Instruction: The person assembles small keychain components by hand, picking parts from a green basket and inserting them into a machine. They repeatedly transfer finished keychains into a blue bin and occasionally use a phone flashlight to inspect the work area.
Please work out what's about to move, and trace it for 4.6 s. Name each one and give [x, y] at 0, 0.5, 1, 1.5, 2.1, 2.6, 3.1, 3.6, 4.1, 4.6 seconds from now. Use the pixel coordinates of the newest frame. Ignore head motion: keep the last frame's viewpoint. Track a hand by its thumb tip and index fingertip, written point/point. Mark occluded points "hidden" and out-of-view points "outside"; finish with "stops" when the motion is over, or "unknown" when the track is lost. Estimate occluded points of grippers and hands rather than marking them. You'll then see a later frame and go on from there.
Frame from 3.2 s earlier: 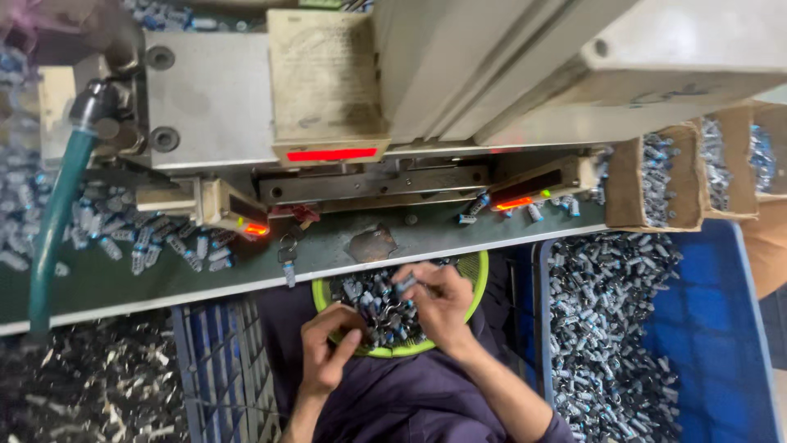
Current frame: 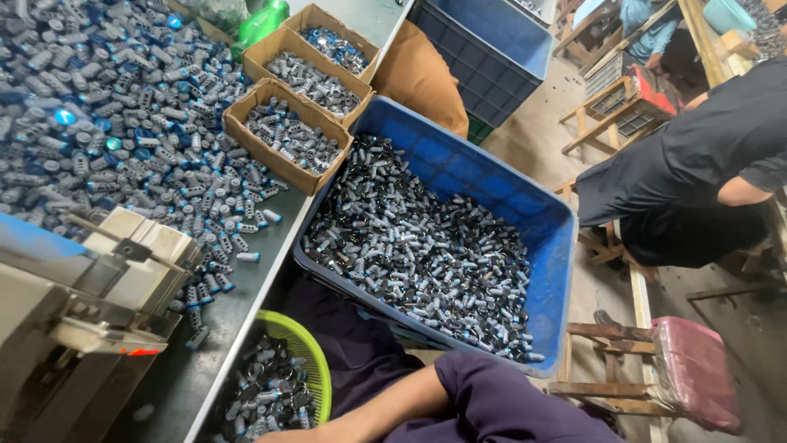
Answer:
grey and blue lock cylinder: hidden hidden hidden hidden hidden hidden hidden hidden [247, 402] [16, 424]

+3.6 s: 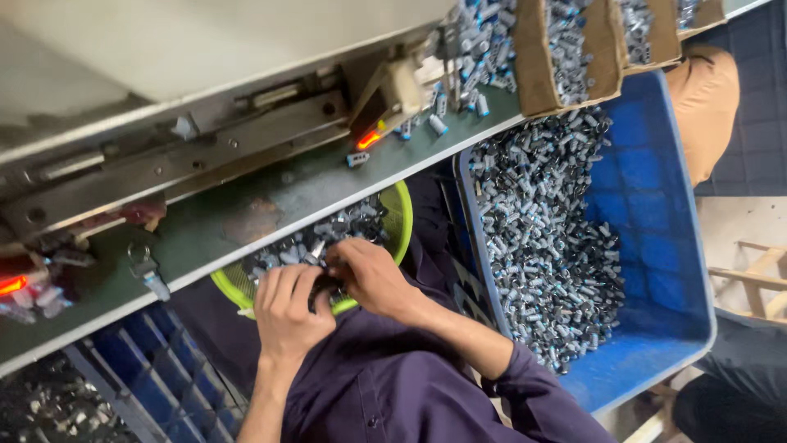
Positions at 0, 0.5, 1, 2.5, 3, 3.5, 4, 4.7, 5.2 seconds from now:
grey and blue lock cylinder: hidden [341, 243] [211, 116] hidden hidden hidden hidden hidden hidden
grey and blue lock cylinder: hidden hidden hidden [324, 275] [269, 210] [205, 130] hidden hidden hidden
grey and blue lock cylinder: hidden hidden hidden hidden hidden hidden hidden [314, 262] [309, 131]
bunch of black-headed keys: [322, 290] [305, 280] [286, 292] [280, 308] [268, 297] [269, 295] [263, 316] [276, 287] [277, 275]
left hand: [319, 286]/[318, 271] [314, 272]/[305, 257] [304, 273]/[296, 270] [295, 290]/[284, 284] [286, 279]/[273, 266] [285, 277]/[279, 270] [284, 299]/[273, 298] [290, 279]/[276, 262] [287, 268]/[276, 260]
right hand: [337, 271]/[333, 261] [358, 236]/[352, 236] [229, 130]/[197, 106] [300, 285]/[303, 266] [288, 195]/[286, 203] [240, 142]/[197, 113] [327, 264]/[309, 254] [323, 255]/[305, 253] [308, 133]/[317, 115]

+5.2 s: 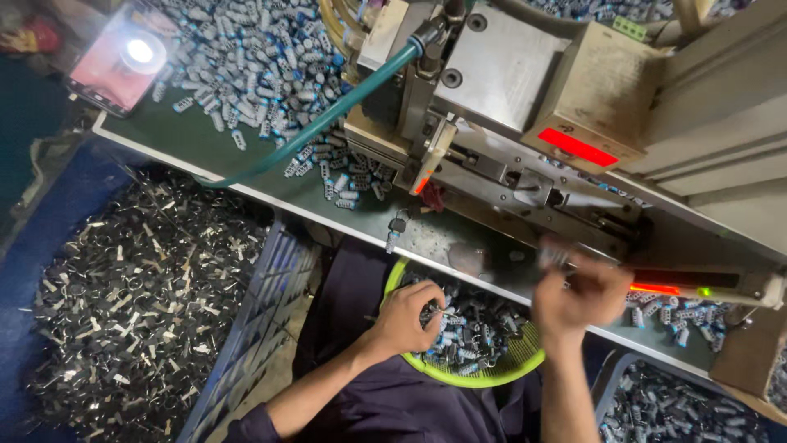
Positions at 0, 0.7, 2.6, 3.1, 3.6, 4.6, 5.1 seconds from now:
grey and blue lock cylinder: [550, 256] [535, 190] [536, 198] stops
left hand: [438, 317]/[440, 305] [315, 255]/[307, 251] unknown
right hand: [556, 258]/[581, 256] [547, 195]/[551, 192] [434, 346]/[450, 321] [427, 346]/[443, 336] [438, 344]/[443, 337] [440, 338]/[452, 337] [437, 336]/[451, 335]

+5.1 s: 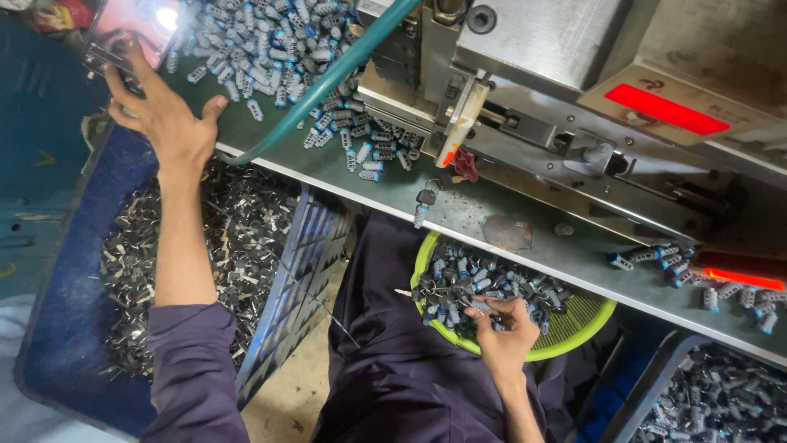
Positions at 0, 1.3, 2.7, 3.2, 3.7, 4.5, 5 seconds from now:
grey and blue lock cylinder: [483, 306] [488, 327] hidden hidden hidden [524, 286] [595, 146]
right hand: [474, 308]/[489, 307] [478, 315]/[481, 311] [478, 311]/[491, 294] [441, 313]/[451, 303] [454, 311]/[459, 291] [529, 284]/[545, 288] [609, 158]/[612, 151]

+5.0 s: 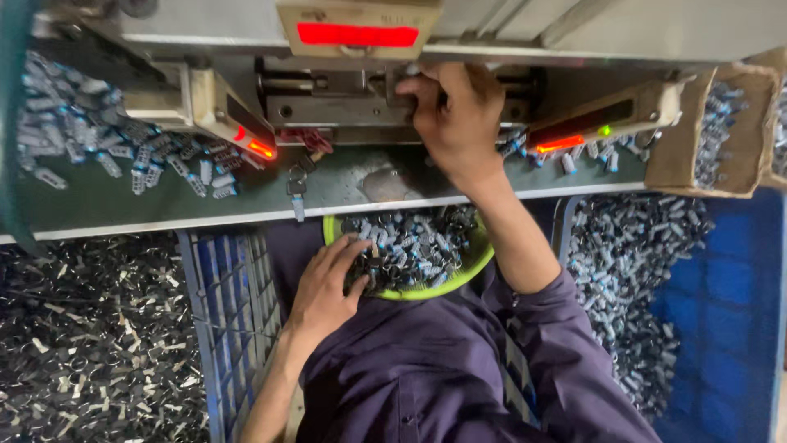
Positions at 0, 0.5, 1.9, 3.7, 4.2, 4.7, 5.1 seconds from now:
left hand: [364, 278]/[365, 242] [381, 269]/[380, 239] [378, 272]/[376, 255] unknown
right hand: [430, 77]/[427, 70] [435, 181]/[420, 176] [392, 283]/[389, 262] [392, 274]/[394, 262] [379, 262]/[373, 250] [368, 155]/[363, 141] [346, 127]/[351, 98]

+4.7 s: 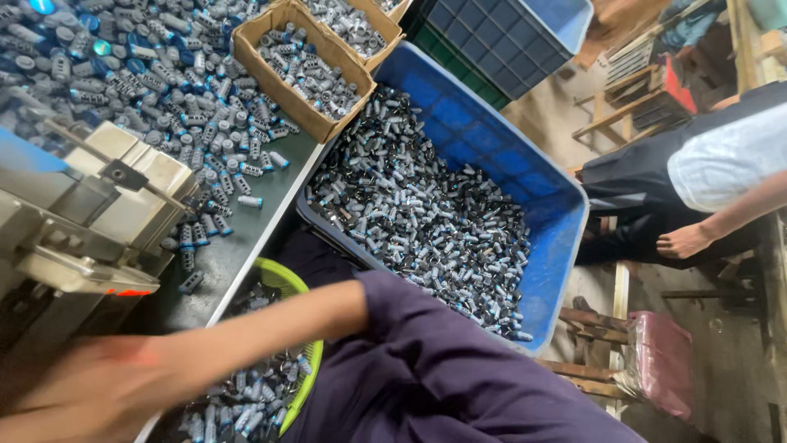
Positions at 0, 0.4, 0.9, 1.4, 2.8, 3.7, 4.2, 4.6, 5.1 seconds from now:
grey and blue lock cylinder: hidden hidden hidden hidden hidden [265, 332] [73, 257] [54, 274] [52, 275]
left hand: [213, 432]/[216, 420] [202, 433]/[203, 420] [227, 428]/[212, 433] [230, 423]/[216, 424] outside [217, 437]/outside outside/[221, 427] [229, 405]/[219, 401] [218, 419]/[195, 425]
right hand: [43, 431]/[4, 442] outside [234, 414]/[198, 420] [238, 395]/[219, 393] [249, 388]/[224, 397] [231, 359]/[234, 347] outside [19, 321]/outside [234, 383]/[216, 390]

